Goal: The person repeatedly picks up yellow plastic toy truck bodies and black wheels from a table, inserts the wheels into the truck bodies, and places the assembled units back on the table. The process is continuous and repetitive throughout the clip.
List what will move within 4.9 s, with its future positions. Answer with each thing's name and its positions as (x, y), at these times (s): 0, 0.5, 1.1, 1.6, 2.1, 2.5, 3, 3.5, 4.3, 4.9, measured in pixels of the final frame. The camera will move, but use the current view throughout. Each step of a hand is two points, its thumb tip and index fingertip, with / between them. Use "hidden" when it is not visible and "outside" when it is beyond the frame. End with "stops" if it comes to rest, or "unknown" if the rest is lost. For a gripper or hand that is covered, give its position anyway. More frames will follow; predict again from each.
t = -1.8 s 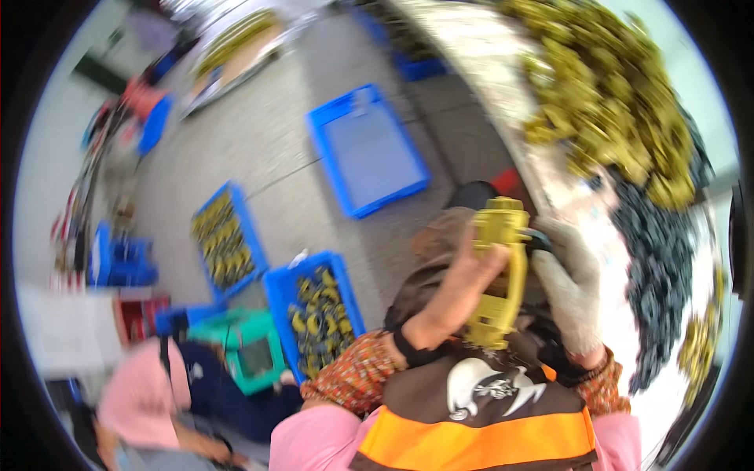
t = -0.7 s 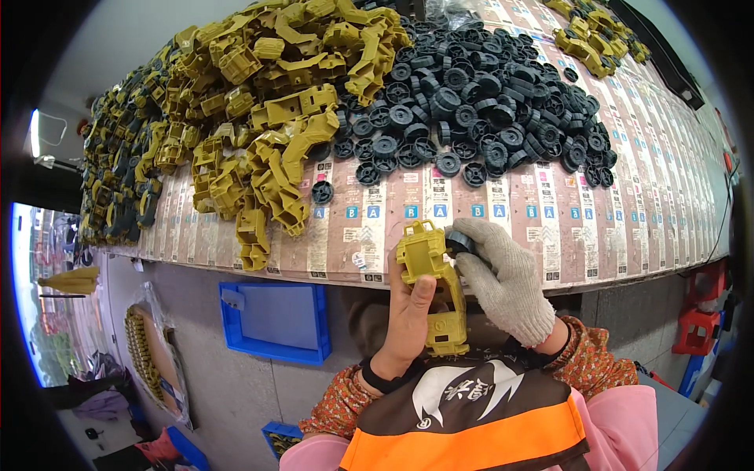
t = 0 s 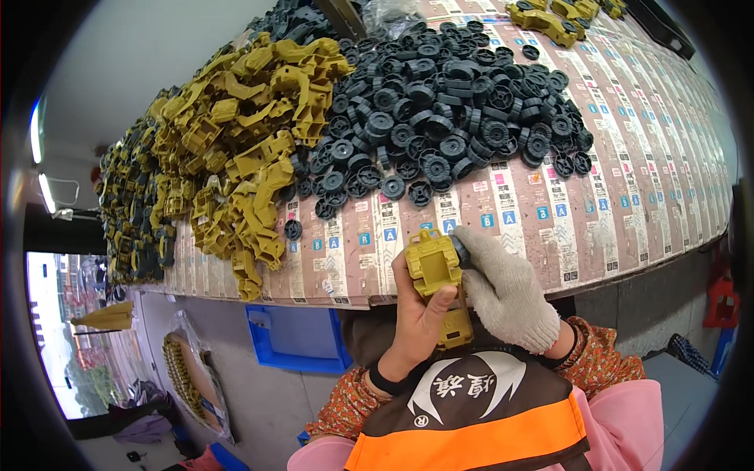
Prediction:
yellow toy truck body: (439, 286) (487, 278) (456, 252) (453, 226) (452, 241) (478, 274) (445, 262) (364, 263) (376, 358) (344, 283)
black toy wheel: (459, 250) (467, 236) (473, 223) (465, 216) (467, 208) (486, 223) hidden hidden hidden (399, 309)
black toy wheel: hidden hidden hidden hidden hidden (538, 257) (501, 285) hidden hidden (314, 293)
left hand: (450, 286)/(420, 243) (504, 286)/(478, 237) (460, 227)/(451, 215) (445, 249)/(440, 222) (461, 231)/(467, 223) (464, 242)/(474, 229) (435, 239)/(426, 224) (371, 255)/(310, 233) (404, 342)/(362, 292) (314, 350)/(321, 269)
right hand: (469, 274)/(464, 233) (518, 270)/(508, 234) (554, 193)/(557, 179) (534, 189)/(539, 182) (538, 236)/(535, 215) (540, 269)/(537, 246) (506, 297)/(501, 270) (435, 325)/(410, 298) (321, 349)/(278, 305) (397, 273)/(390, 260)

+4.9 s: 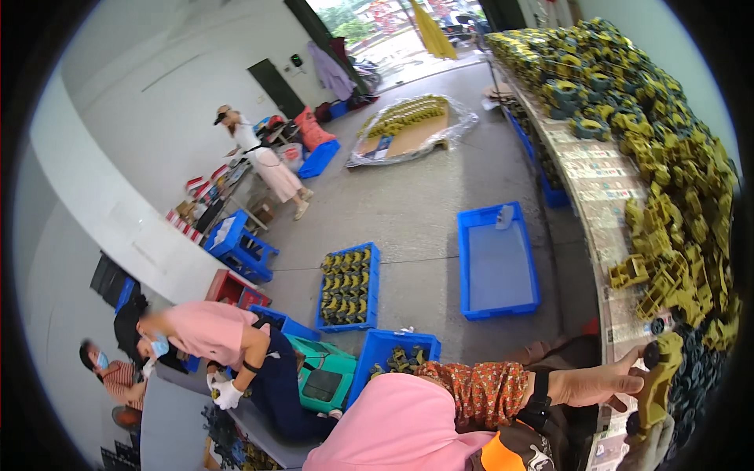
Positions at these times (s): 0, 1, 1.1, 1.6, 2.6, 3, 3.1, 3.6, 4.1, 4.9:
yellow toy truck body: (657, 383) (620, 419) (620, 417) (620, 427) (614, 449) (606, 458) (606, 461) (622, 437) (633, 430) (633, 430)
black toy wheel: (652, 354) hidden hidden hidden (637, 423) (627, 438) (628, 440) (650, 406) (651, 402) (653, 394)
black toy wheel: hidden hidden hidden outside (634, 454) (640, 446) (641, 444) (647, 434) (666, 409) hidden
left hand: (639, 375)/(654, 350) (640, 406)/(637, 407) (639, 406)/(637, 406) (637, 417)/(633, 421) (619, 455)/(644, 417) (602, 466)/(640, 431) (602, 470)/(640, 436) (641, 430)/(639, 426) (650, 418)/(646, 421) (641, 436)/(649, 413)

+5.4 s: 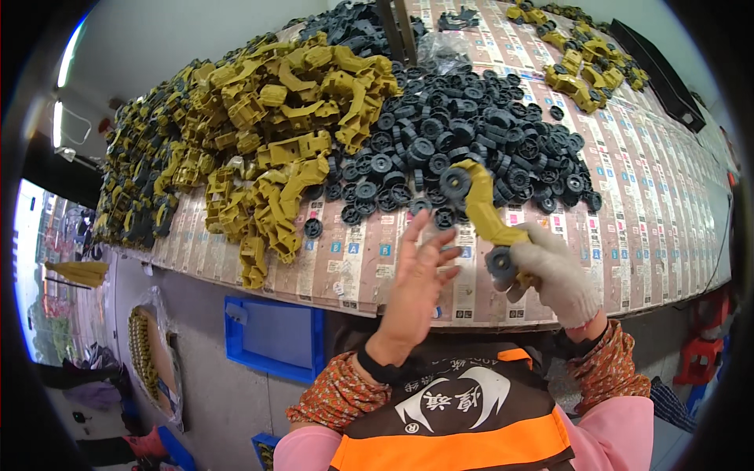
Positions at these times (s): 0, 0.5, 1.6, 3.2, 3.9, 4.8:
yellow toy truck body: (488, 218) (585, 124) hidden hidden hidden hidden
yellow toy truck body: hidden hidden hidden (320, 201) (438, 306) (458, 315)
black toy wheel: (501, 261) (598, 152) hidden hidden hidden hidden
black toy wheel: (455, 184) (561, 101) hidden hidden hidden hidden
black toy wheel: hidden hidden hidden (511, 209) (459, 267) hidden
left hand: (427, 249)/(426, 219) (367, 262)/(368, 246) (344, 237)/(346, 223) (314, 197)/(324, 178) (445, 293)/(432, 268) (476, 318)/(453, 280)
right hand: (511, 252)/(499, 239) (609, 135)/(596, 145) (506, 125)/(499, 112) (517, 218)/(514, 201) (466, 277)/(463, 258) (490, 303)/(485, 290)

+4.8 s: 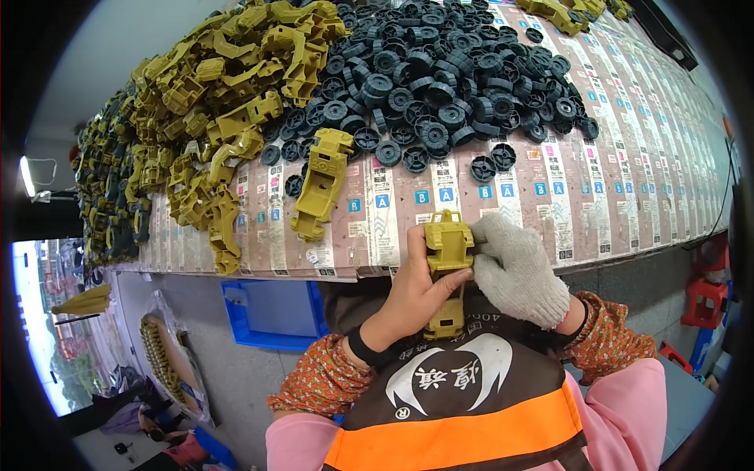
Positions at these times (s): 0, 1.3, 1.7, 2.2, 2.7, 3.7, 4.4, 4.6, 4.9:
yellow toy truck body: (448, 268) (394, 238) (411, 236) (414, 240) (455, 284) (432, 249) (446, 251) (428, 241) (412, 241)
black toy wheel: hidden (385, 188) (406, 193) (430, 199) hidden hidden hidden hidden hidden
black toy wheel: (483, 168) (447, 260) (444, 275) (441, 291) hidden hidden (420, 214) (396, 198) (379, 199)
black toy wheel: (503, 155) (503, 155) (503, 155) (504, 156) (454, 188) (455, 190) (473, 212) (441, 192) (419, 189)
left hand: (468, 270)/(438, 229) (386, 213)/(367, 198) (431, 233)/(382, 198) (418, 224)/(400, 197) (456, 263)/(450, 210) (434, 238)/(430, 214) (461, 251)/(427, 212) (437, 225)/(426, 206) (415, 221)/(415, 206)
right hand: (482, 252)/(474, 237) (461, 278)/(452, 247) (469, 288)/(453, 265) (508, 157)/(519, 148) (466, 190)/(469, 174) (460, 199)/(458, 181) (481, 229)/(469, 205) (501, 139)/(500, 125) (508, 146)/(509, 137)

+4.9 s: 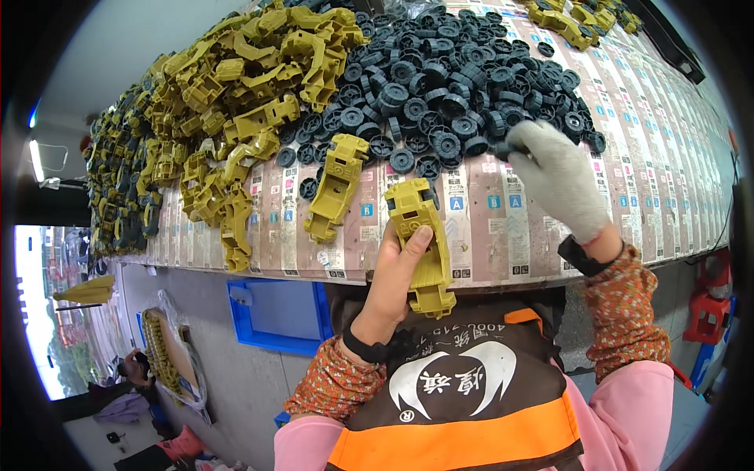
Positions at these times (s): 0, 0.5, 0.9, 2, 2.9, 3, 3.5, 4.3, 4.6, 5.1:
yellow toy truck body: (422, 247) (430, 246) (425, 236) (489, 146) hidden hidden hidden hidden hidden hidden
yellow toy truck body: (336, 188) (336, 188) (336, 188) (336, 188) (336, 188) (346, 175) (354, 217) (420, 255) (439, 249) (418, 246)
black toy wheel: (391, 205) hidden hidden (447, 126) hidden hidden hidden hidden hidden hidden
black toy wheel: (431, 197) (433, 191) (417, 177) hidden hidden hidden hidden hidden hidden hidden
black toy wheel: (504, 150) (513, 200) (473, 258) hidden hidden hidden hidden hidden hidden hidden
black toy wheel: hidden hidden hidden hidden hidden hidden (444, 148) (448, 202) hidden hidden
left hand: (426, 227)/(426, 213) (426, 222)/(435, 211) (413, 214)/(429, 206) (476, 219)/(432, 154) (335, 188)/(305, 156) (368, 183)/(333, 146) (349, 192)/(354, 174) (426, 235)/(409, 197) (457, 256)/(415, 202) (426, 215)/(407, 188)
right hand: (517, 158)/(518, 150) (519, 210)/(511, 188) (485, 267)/(469, 239) (498, 219)/(513, 164) (531, 125)/(519, 101) (521, 152)/(512, 133) (459, 156)/(444, 130) (455, 220)/(447, 186) (469, 239)/(456, 191) (487, 144)/(496, 137)

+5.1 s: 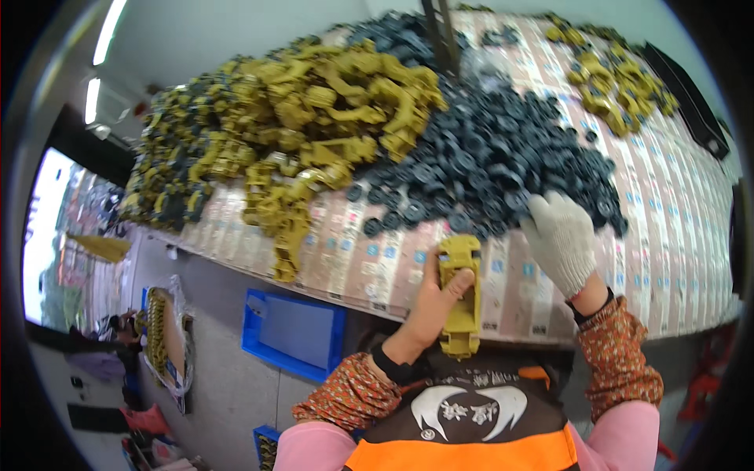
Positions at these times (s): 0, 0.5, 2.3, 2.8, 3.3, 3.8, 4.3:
yellow toy truck body: (459, 294) (437, 286) (464, 332) (450, 273) (440, 289) (462, 298) (474, 306)
black toy wheel: (522, 206) (506, 250) hidden hidden hidden hidden hidden
black toy wheel: hidden hidden hidden hidden (510, 205) (487, 262) hidden
left hand: (470, 271)/(456, 245) (432, 254)/(435, 242) (486, 305)/(478, 253) (430, 256)/(438, 237) (413, 260)/(450, 261) (464, 283)/(447, 248) (488, 306)/(466, 258)
right hand: (528, 219)/(537, 214) (511, 253)/(509, 244) (510, 308)/(498, 267) (520, 252)/(521, 242) (513, 212)/(510, 198) (491, 277)/(489, 253) (503, 304)/(497, 281)

